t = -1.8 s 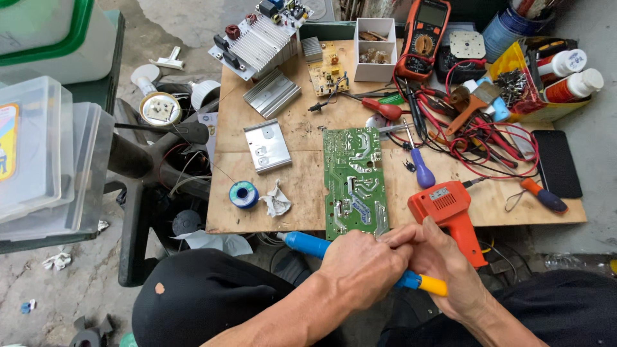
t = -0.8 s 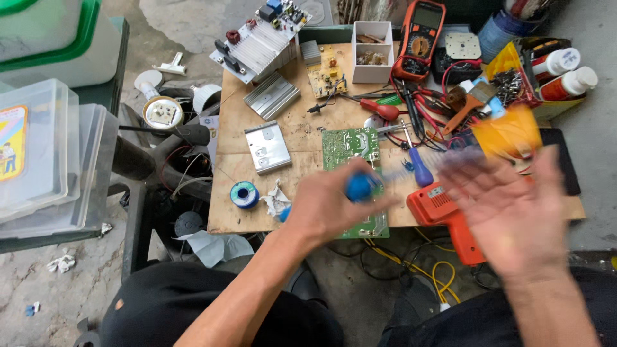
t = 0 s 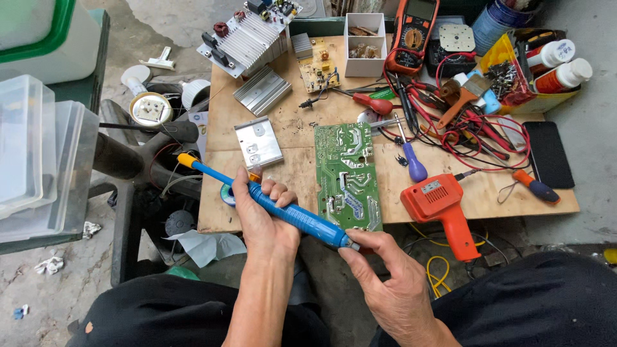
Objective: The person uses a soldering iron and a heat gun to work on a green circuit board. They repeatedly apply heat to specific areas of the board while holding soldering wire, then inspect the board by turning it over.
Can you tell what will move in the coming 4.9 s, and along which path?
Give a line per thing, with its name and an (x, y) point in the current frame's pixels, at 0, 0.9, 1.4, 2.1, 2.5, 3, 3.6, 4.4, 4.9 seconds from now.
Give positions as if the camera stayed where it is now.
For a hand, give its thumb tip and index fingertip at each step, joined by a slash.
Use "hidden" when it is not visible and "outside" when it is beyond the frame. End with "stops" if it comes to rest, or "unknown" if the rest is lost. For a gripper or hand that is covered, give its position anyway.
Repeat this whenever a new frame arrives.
blue desoldering pump with yellow cap: (262, 196) (262, 191) (257, 193) (262, 179) (261, 137) (273, 158) (273, 167) stops
orange soldering gun: (435, 200) (435, 200) (435, 200) (435, 200) (431, 201) (472, 193) (408, 227) (404, 227) (402, 228)
left hand: (243, 167)/(256, 176) (238, 171)/(254, 174) (227, 177)/(257, 177) (245, 153)/(267, 155) (295, 109)/(273, 112) (302, 135)/(287, 129) (293, 141)/(286, 148) (295, 141)/(289, 144) (292, 140)/(288, 142)
right hand: (345, 256)/(351, 235) (353, 246)/(354, 234) (342, 244)/(347, 229) (359, 230)/(351, 235) (431, 227)/(459, 203) (444, 210)/(468, 187) (377, 237)/(382, 240) (374, 237)/(380, 252) (373, 237)/(380, 229)

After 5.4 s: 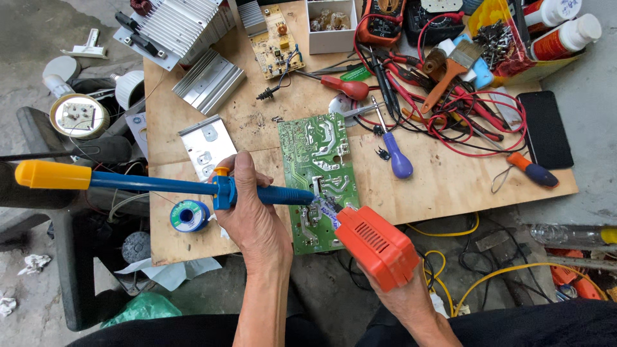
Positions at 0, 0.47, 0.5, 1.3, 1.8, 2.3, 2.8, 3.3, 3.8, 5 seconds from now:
blue desoldering pump with yellow cap: (224, 191) (224, 191) (224, 191) (220, 192) (220, 194) (222, 193) (222, 193) (221, 192) (218, 193) (214, 199)
orange soldering gun: (377, 246) (378, 244) (377, 246) (389, 232) (389, 232) (388, 232) (388, 232) (386, 231) (386, 231) (400, 241)
left hand: (243, 158)/(239, 158) (242, 158)/(239, 160) (242, 159)/(238, 160) (237, 160)/(231, 163) (235, 161)/(227, 164) (236, 160)/(232, 163) (235, 162)/(231, 164) (234, 161)/(230, 163) (232, 161)/(225, 165) (224, 168)/(221, 173)
right hand: (351, 258)/(363, 223) (353, 255)/(361, 221) (353, 256)/(365, 222) (357, 244)/(368, 250) (357, 245)/(362, 238) (356, 245)/(360, 225) (355, 246)/(367, 252) (354, 245)/(361, 227) (355, 244)/(368, 257) (360, 252)/(370, 261)

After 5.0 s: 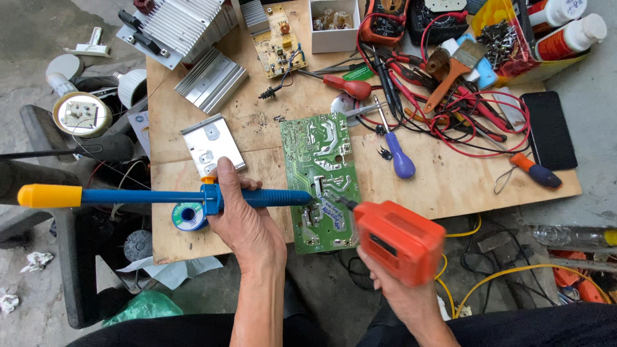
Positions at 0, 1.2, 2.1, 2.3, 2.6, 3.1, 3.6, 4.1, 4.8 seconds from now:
blue desoldering pump with yellow cap: (213, 198) (204, 202) (202, 204) (203, 202) (204, 202) (203, 201) (242, 132) stops
orange soldering gun: (399, 241) (386, 212) (391, 222) (390, 225) (386, 224) (400, 225) (438, 206) (432, 193) (432, 198)
left hand: (223, 167)/(221, 172) (216, 171)/(221, 182) (213, 171)/(215, 176) (214, 170)/(215, 174) (214, 170)/(213, 174) (212, 170)/(214, 174) (255, 141)/(234, 119) (301, 202)/(280, 174) (285, 197)/(277, 187)
right hand: (359, 252)/(370, 260) (352, 224)/(354, 230) (357, 232)/(360, 240) (356, 236)/(360, 244) (354, 235)/(357, 244) (361, 234)/(364, 234) (438, 227)/(456, 223) (434, 215)/(458, 188) (363, 222)/(365, 205)

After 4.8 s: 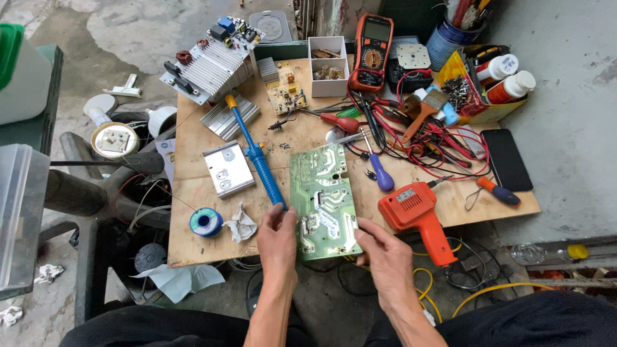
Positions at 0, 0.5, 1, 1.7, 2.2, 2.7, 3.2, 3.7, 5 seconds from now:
orange soldering gun: (410, 206) (410, 206) (410, 206) (410, 206) (410, 206) (410, 206) (410, 206) (410, 206) (466, 213)
green circuit board: (324, 201) (352, 204) (347, 236) (352, 255) (352, 254) (347, 254) (327, 212) (326, 204) (326, 204)
left hand: (290, 209)/(282, 204) (322, 232)/(322, 239) (336, 239)/(342, 232) (333, 246)/(345, 232) (336, 246)/(344, 234) (326, 238)/(340, 232) (324, 205)/(318, 197) (286, 228)/(287, 210) (258, 211)/(260, 213)
right hand: (356, 233)/(358, 220) (398, 240)/(396, 210) (377, 258)/(365, 232) (365, 260)/(348, 245) (364, 260)/(349, 242) (369, 255)/(351, 240) (346, 212)/(349, 202) (378, 215)/(380, 196) (417, 226)/(414, 217)

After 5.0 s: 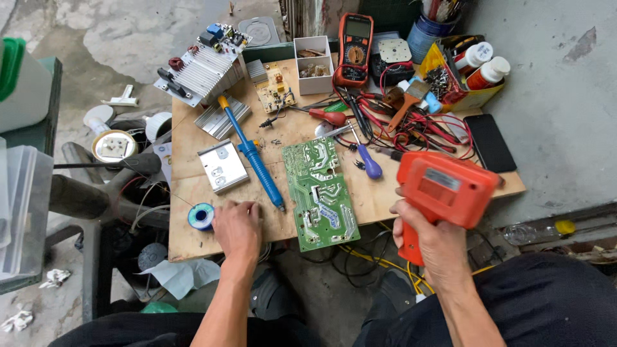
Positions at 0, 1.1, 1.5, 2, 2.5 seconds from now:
blue desoldering pump with yellow cap: (249, 150) (236, 135) (229, 154) (230, 156) (225, 150)
orange soldering gun: (445, 189) (378, 212) (373, 214) (371, 215) (353, 232)
left hand: (253, 205)/(256, 207) (254, 150)/(241, 147) (241, 132)/(245, 143) (242, 133)/(245, 154) (237, 130)/(236, 136)
right hand: (399, 203)/(397, 195) (350, 223)/(356, 243) (347, 225)/(352, 240) (346, 227)/(352, 242) (346, 244)/(350, 221)

